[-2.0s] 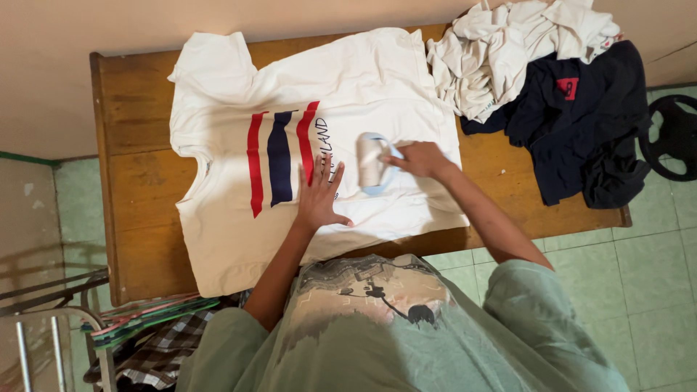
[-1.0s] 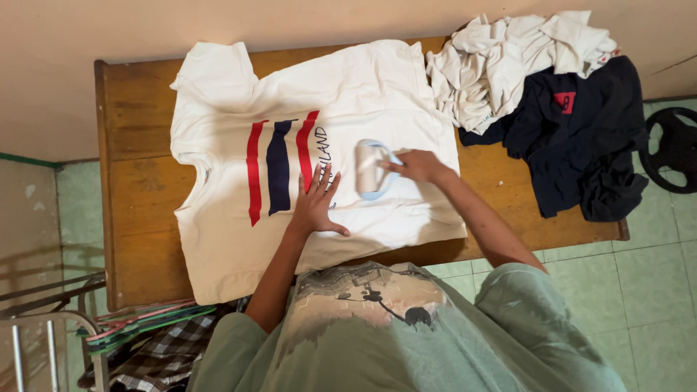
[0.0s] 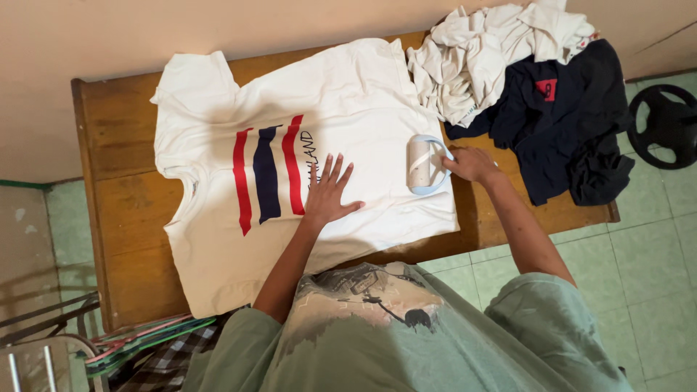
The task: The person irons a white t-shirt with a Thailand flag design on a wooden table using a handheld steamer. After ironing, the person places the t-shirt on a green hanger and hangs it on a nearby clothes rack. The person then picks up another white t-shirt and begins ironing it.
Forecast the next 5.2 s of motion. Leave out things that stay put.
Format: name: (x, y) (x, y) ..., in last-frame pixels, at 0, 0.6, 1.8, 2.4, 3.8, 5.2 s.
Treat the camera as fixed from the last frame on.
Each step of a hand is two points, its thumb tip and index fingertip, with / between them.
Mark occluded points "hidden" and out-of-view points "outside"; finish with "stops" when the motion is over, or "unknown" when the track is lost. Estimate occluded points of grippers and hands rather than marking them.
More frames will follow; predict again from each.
light blue lint roller: (430, 164) (386, 161) (350, 135) (359, 154) (364, 193) (287, 204)
white Thailand flag t-shirt: (296, 169) (296, 169) (287, 165) (284, 164) (269, 166) (269, 166)
left hand: (364, 205)/(351, 163) (364, 205)/(345, 160) (251, 215)/(217, 203) (254, 217)/(224, 204) (259, 218)/(245, 201) (255, 219)/(243, 203)
right hand: (440, 159)/(449, 159) (397, 158)/(407, 159) (365, 151)/(366, 126) (376, 178)/(376, 158) (376, 216)/(374, 178) (298, 228)/(308, 193)

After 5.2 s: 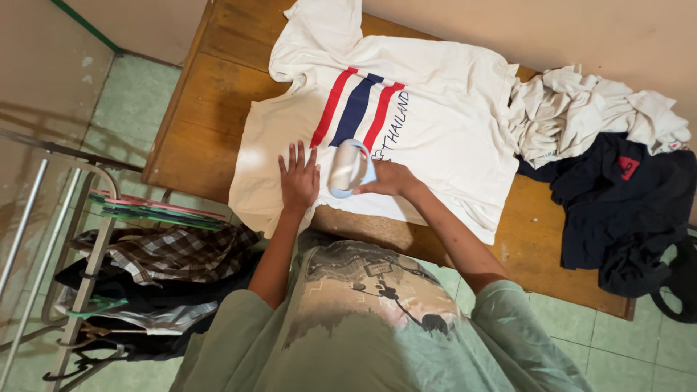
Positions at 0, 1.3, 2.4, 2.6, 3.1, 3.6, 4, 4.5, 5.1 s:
light blue lint roller: (353, 169) (417, 193) (341, 162) (326, 157) (299, 148) (306, 149) (312, 152) (287, 144) (327, 154)
left hand: (317, 168)/(314, 149) (319, 171)/(315, 151) (289, 181)/(267, 165) (291, 185)/(267, 167) (295, 191)/(260, 172) (295, 192)/(260, 173) (294, 193)/(261, 176) (293, 191)/(258, 173) (291, 191)/(256, 172)
right hand: (356, 195)/(373, 167) (418, 221)/(427, 188) (346, 187)/(362, 158) (331, 179)/(351, 153) (301, 169)/(322, 137) (307, 171)/(322, 146) (317, 174)/(333, 147) (291, 167)/(317, 141) (332, 176)/(344, 144)

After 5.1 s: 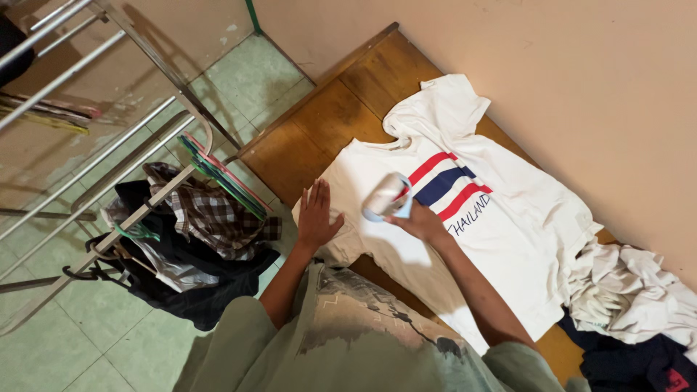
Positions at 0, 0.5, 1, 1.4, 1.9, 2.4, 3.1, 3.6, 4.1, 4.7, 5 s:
light blue lint roller: (390, 199) (370, 182) (386, 194) (393, 187) (419, 220) (452, 208) (434, 210) (391, 165) (434, 213) (398, 178) (429, 209)
white Thailand flag t-shirt: (455, 201) (455, 201) (455, 201) (455, 201) (465, 203) (484, 199) stops
left hand: (342, 212)/(324, 181) (341, 213)/(322, 182) (343, 212)/(328, 181) (347, 214)/(342, 185) (366, 211)/(369, 182) (402, 190)/(409, 163) (385, 223)/(366, 174) (388, 229)/(359, 174) (369, 215)/(354, 177) (374, 235)/(349, 181) (374, 235)/(349, 180)
right hand: (386, 220)/(406, 199) (363, 202)/(393, 188) (377, 215)/(399, 197) (391, 209)/(401, 200) (423, 241)/(434, 220) (454, 231)/(460, 215) (433, 238)/(458, 222) (385, 181)/(413, 177) (429, 227)/(454, 223) (389, 191)/(421, 186) (422, 222)/(452, 222)

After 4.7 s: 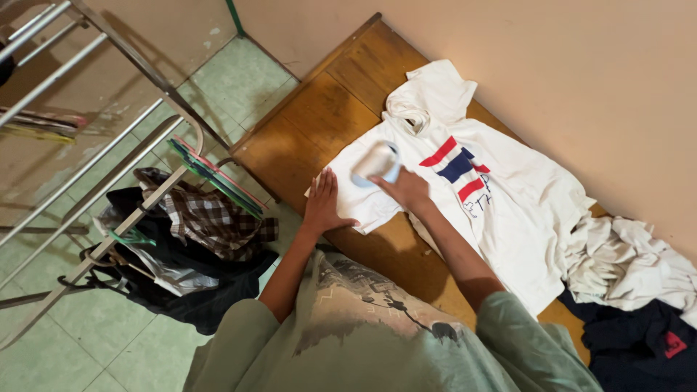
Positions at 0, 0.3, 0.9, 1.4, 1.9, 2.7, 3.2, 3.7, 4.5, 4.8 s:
light blue lint roller: (378, 167) (411, 195) (380, 164) (386, 168) (397, 182) (375, 164) (354, 190) (371, 202) (376, 207) (365, 198)
left hand: (358, 225)/(330, 172) (359, 225)/(329, 172) (358, 224)/(331, 172) (357, 223)/(330, 170) (356, 222)/(329, 169) (332, 196)/(330, 174) (318, 197)/(322, 177) stops
right hand: (368, 180)/(403, 173) (403, 209)/(435, 206) (370, 177)/(404, 174) (377, 183)/(411, 179) (390, 198)/(419, 187) (371, 181)/(396, 169) (347, 206)/(381, 194) (364, 217)/(389, 208) (372, 225)/(396, 207) (360, 214)/(389, 206)

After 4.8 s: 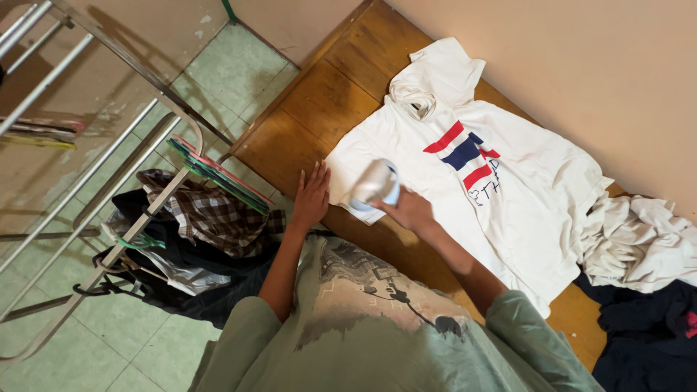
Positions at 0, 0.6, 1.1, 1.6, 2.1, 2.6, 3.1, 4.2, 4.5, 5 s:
light blue lint roller: (376, 187) (409, 192) (523, 251) (522, 225) (488, 258) (474, 249) (439, 211) (431, 208) (475, 254) (432, 214)
white Thailand flag t-shirt: (473, 171) (473, 171) (472, 180) (455, 174) (451, 168) (444, 162) stops
left hand: (327, 187)/(328, 166) (347, 184)/(354, 164) (427, 211)/(432, 184) (400, 210)/(407, 181) (426, 208)/(440, 185) (420, 211)/(428, 176) (410, 199)/(423, 180) stops
right hand: (372, 204)/(402, 194) (413, 222)/(418, 206) (511, 272)/(533, 267) (515, 241)/(541, 237) (486, 282)/(501, 272) (471, 277)/(489, 263) (452, 227)/(456, 214) (444, 226)/(454, 216) (487, 275)/(497, 262) (446, 229)/(456, 215)

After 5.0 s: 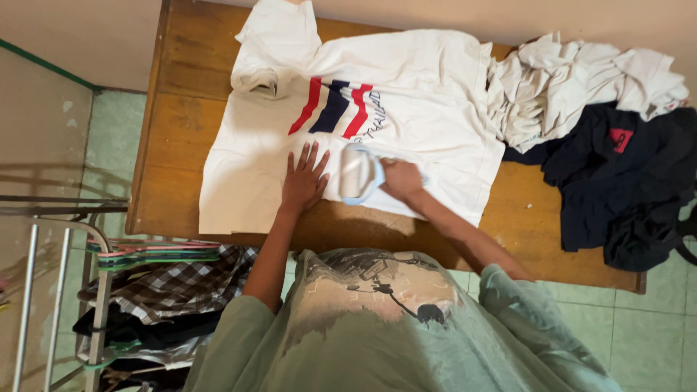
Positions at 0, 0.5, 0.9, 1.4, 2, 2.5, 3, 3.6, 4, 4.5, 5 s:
light blue lint roller: (362, 173) (424, 189) (367, 176) (420, 185) (350, 166) (444, 188) (447, 181) (540, 187) (547, 199) (545, 190) (545, 190)
left hand: (327, 175)/(327, 151) (326, 176)/(326, 151) (324, 178)/(325, 153) (326, 176)/(325, 151) (323, 174)/(324, 151) (323, 171)/(324, 148) (332, 172)/(327, 149) (441, 199)/(453, 177) (447, 209)/(463, 190) (347, 149)/(335, 123) (334, 153)/(316, 130)
right hand: (381, 179)/(383, 161) (444, 201)/(449, 183) (387, 183)/(389, 165) (440, 199)/(442, 178) (370, 174)/(370, 157) (462, 204)/(466, 184) (460, 204)/(463, 189) (529, 206)/(545, 205) (535, 213)/(546, 216) (505, 161)/(534, 151) (394, 107)/(402, 82)

